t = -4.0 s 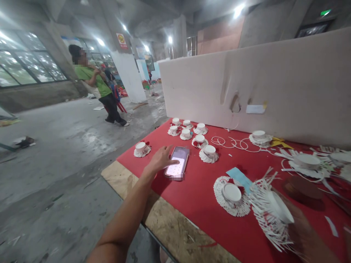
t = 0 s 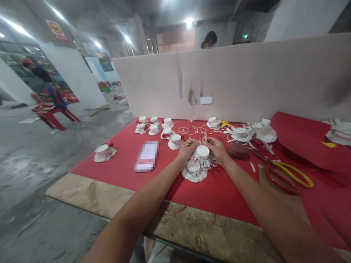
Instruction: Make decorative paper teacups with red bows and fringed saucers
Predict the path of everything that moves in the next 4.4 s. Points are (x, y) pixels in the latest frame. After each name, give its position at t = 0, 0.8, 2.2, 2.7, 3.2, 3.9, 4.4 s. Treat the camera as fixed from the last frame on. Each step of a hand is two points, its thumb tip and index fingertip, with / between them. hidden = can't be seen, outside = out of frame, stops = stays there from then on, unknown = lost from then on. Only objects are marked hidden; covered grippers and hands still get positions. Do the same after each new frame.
white paper cup with long loose fringe: (202, 153) (199, 148) (141, 143) (53, 190) (125, 175) (203, 159) (222, 139)
paper teacup with woven saucer and red bow: (194, 169) (194, 169) (194, 170) (137, 132) (124, 139) (136, 138) (136, 138)
left hand: (201, 143)/(200, 145) (196, 140)/(195, 142) (131, 135)/(132, 133) (49, 180)/(41, 174) unknown
right hand: (204, 142)/(203, 140) (206, 142)/(205, 142) (194, 171)/(195, 161) (135, 130)/(141, 124) (121, 143)/(126, 140) (211, 149)/(209, 153) (233, 130)/(231, 132)

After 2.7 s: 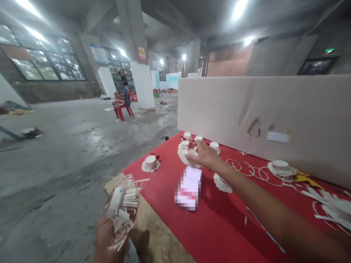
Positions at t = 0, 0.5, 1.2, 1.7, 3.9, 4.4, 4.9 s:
white paper cup with long loose fringe: (119, 205) (182, 224) (303, 260) (332, 227) hidden hidden hidden
paper teacup with woven saucer and red bow: (189, 155) (175, 158) (178, 157) stops
small light blue paper piece: (276, 227) (276, 227) (276, 227) (276, 227) (276, 227) (278, 225) outside
right hand: (190, 155)/(195, 148) (173, 165)/(177, 161) (321, 248)/(311, 248) outside unknown

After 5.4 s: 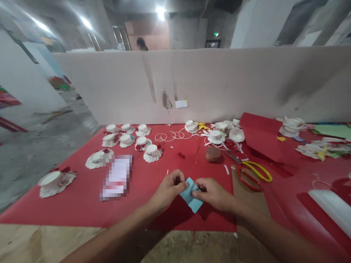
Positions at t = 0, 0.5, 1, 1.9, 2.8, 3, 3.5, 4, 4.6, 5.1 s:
small light blue paper piece: (192, 194) (180, 200) (156, 184) (187, 181) (192, 185) (191, 185) (185, 186) (173, 179) stops
small red paper sheet: hidden hidden hidden (192, 172) (192, 172) (192, 172) (184, 175) (173, 171) (176, 167) (174, 169)
left hand: (189, 183)/(181, 184) (179, 201)/(177, 203) (156, 183)/(152, 188) (180, 193)/(180, 179) (190, 186)/(182, 175) (187, 185)/(181, 176) (183, 188)/(177, 168) (173, 172)/(175, 168) (175, 170)/(176, 165) (175, 172)/(175, 167)
right hand: (190, 197)/(193, 198) (180, 160)/(181, 151) (190, 148)/(194, 143) (200, 187)/(199, 173) (199, 175)/(204, 164) (198, 175)/(203, 168) (191, 174)/(201, 178) (176, 170)/(178, 166) (176, 174)/(178, 168) (176, 179)/(175, 167)

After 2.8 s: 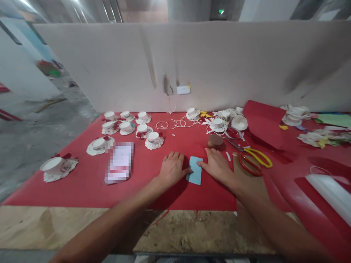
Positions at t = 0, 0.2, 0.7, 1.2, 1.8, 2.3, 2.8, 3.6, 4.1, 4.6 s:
small light blue paper piece: (195, 170) (193, 170) (187, 171) (176, 164) (177, 160) (176, 162) (176, 163) stops
small red paper sheet: (196, 158) (196, 158) (186, 161) (177, 156) (179, 152) (177, 154) (175, 155) (171, 155) stops
left hand: (192, 171)/(185, 161) (190, 170)/(183, 161) (185, 172)/(179, 154) (177, 157)/(178, 154) (178, 155)/(178, 152) (178, 158)/(178, 153) (176, 156)/(177, 152) (173, 155)/(173, 150) (174, 156)/(175, 151) (175, 157)/(176, 152)
right hand: (201, 161)/(206, 151) (200, 161)/(205, 155) (193, 160)/(204, 164) (180, 155)/(181, 152) (179, 159)/(180, 154) (179, 164)/(178, 153) (179, 166)/(179, 157) (179, 168)/(185, 164) (179, 168)/(179, 162) (178, 168)/(179, 163)

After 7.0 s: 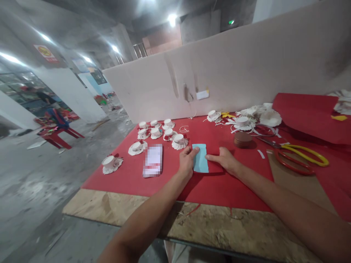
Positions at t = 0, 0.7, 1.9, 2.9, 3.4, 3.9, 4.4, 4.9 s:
right hand: (205, 157)/(203, 150) (206, 154)/(204, 147) (206, 151)/(203, 146) (206, 151)/(205, 147) (208, 149)/(205, 146) (207, 151)/(204, 148) (206, 152)/(204, 146) (207, 151)/(205, 143)

